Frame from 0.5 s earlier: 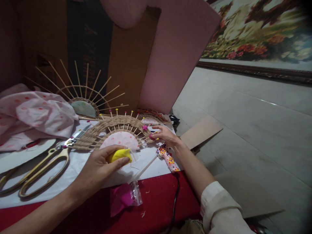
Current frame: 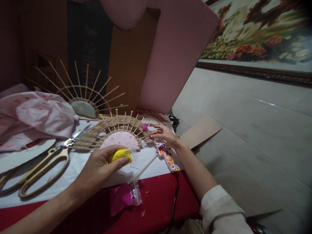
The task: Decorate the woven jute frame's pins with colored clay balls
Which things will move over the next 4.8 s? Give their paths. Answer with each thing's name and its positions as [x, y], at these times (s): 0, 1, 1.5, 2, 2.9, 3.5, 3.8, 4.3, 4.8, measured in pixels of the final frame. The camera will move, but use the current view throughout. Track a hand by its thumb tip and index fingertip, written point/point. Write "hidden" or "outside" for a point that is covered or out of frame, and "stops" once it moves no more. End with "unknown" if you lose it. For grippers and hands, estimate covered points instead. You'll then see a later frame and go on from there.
small plastic bag of yellow clay: [122, 156] [120, 152] [122, 152] [126, 159] [124, 162] [121, 170] [120, 176] [123, 170] [123, 167]
left hand: [131, 157]/[131, 153] [127, 152]/[127, 147] [129, 154]/[127, 149] [130, 162]/[133, 154] [132, 163]/[133, 158] [131, 165]/[129, 168] [128, 168]/[125, 178] [133, 167]/[130, 168] [134, 166]/[132, 166]
right hand: [152, 136]/[152, 126] [176, 127]/[172, 128] [140, 156]/[139, 158] [137, 157]/[133, 156] [134, 160]/[131, 156] [131, 165]/[130, 159] [131, 168]/[130, 165] [133, 162]/[135, 164] [131, 162]/[135, 164]

